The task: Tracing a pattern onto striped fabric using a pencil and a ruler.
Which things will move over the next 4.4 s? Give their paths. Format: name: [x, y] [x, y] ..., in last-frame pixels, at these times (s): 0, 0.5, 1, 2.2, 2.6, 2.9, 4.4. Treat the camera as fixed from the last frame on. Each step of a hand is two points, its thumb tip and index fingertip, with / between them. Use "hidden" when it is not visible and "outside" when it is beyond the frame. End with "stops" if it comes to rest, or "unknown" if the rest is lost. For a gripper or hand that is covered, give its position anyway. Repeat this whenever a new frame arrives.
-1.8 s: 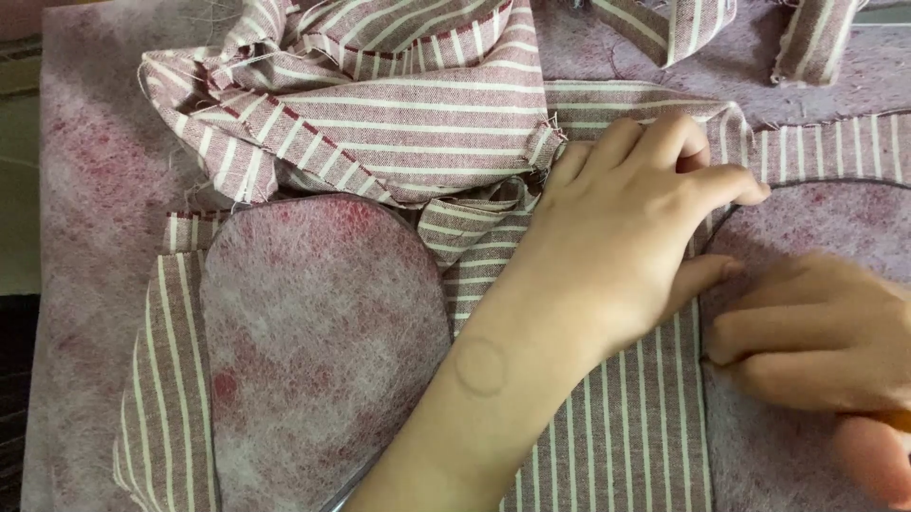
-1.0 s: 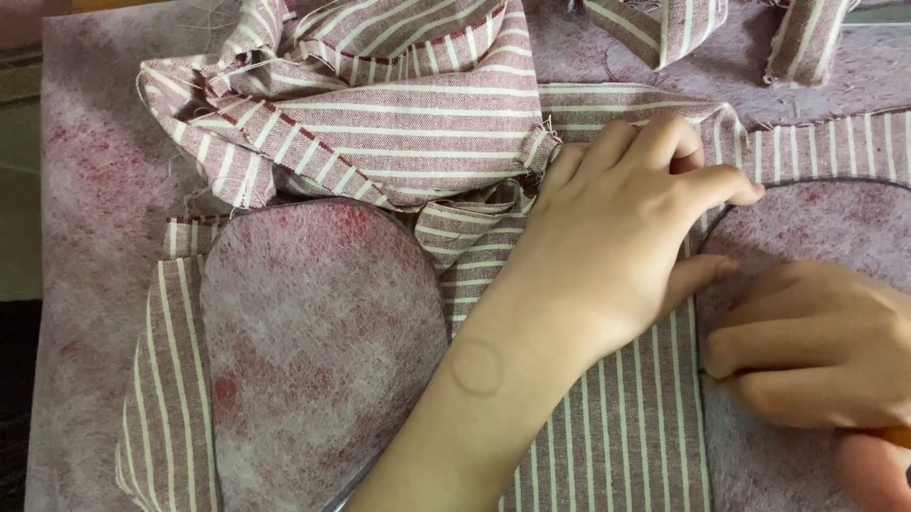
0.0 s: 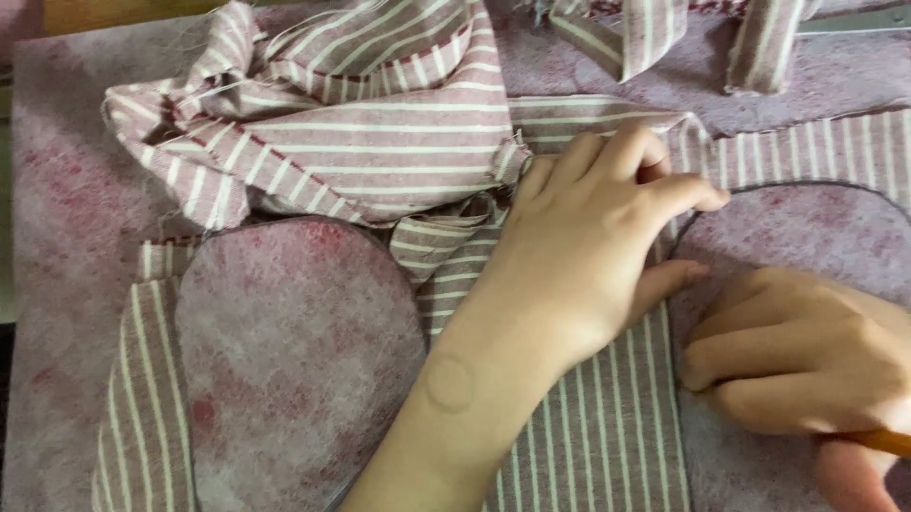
yellow pencil: [883, 442] outside outside [865, 433] [882, 427] outside [881, 379]
right hand: [868, 497]/[763, 415] outside/[772, 410] [877, 505]/[765, 396] [829, 508]/[761, 411] [837, 488]/[767, 405] [836, 406]/[760, 395] [823, 372]/[706, 395]

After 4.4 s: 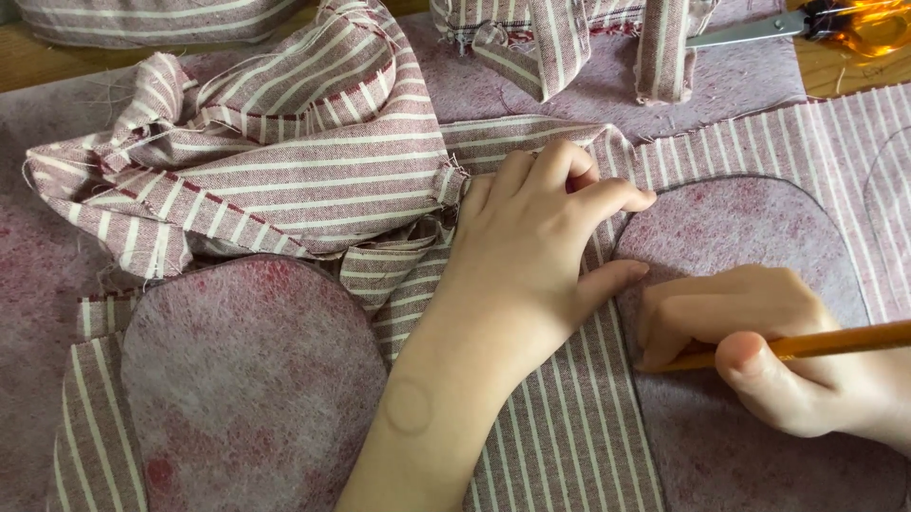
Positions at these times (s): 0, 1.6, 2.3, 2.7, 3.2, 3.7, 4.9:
yellow pencil: [797, 347] [699, 350] [775, 358] [784, 369] [794, 366] [791, 372] [713, 354]
left hand: [636, 279]/[641, 201] [649, 254]/[648, 187] [641, 260]/[645, 192] [643, 261]/[645, 192] [647, 262]/[644, 194] [646, 262]/[645, 194] [651, 254]/[651, 191]
right hand: [742, 347]/[660, 383] [707, 350]/[669, 371] [712, 367]/[670, 383] [725, 385]/[669, 390] [745, 382]/[671, 386] [732, 393]/[667, 391] [753, 360]/[671, 371]

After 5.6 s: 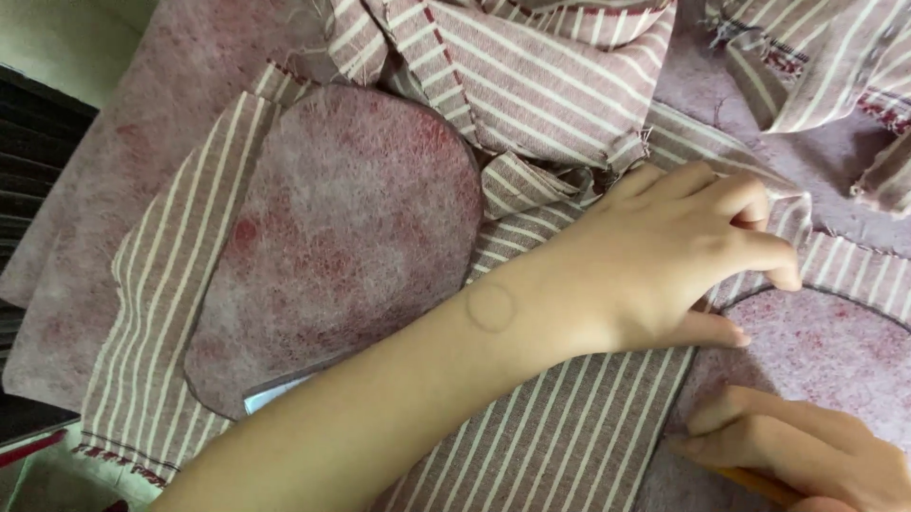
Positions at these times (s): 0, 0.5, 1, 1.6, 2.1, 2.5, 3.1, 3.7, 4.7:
yellow pencil: [762, 485] outside [765, 504] [785, 481] [815, 494] outside outside [832, 469] [826, 467]
left hand: [734, 351]/[779, 295] [731, 359]/[781, 294] [732, 365]/[778, 300] [732, 363]/[780, 303] [723, 363]/[784, 287] [712, 354]/[771, 281] [717, 349]/[766, 284] [719, 352]/[760, 283] [724, 357]/[755, 289]
right hand: [809, 493]/[693, 476] [700, 480]/[686, 485] outside/[691, 478] [867, 483]/[704, 484] [886, 500]/[707, 495] [882, 494]/[703, 490] [902, 484]/[705, 480] outside/[709, 472] [909, 455]/[706, 462]

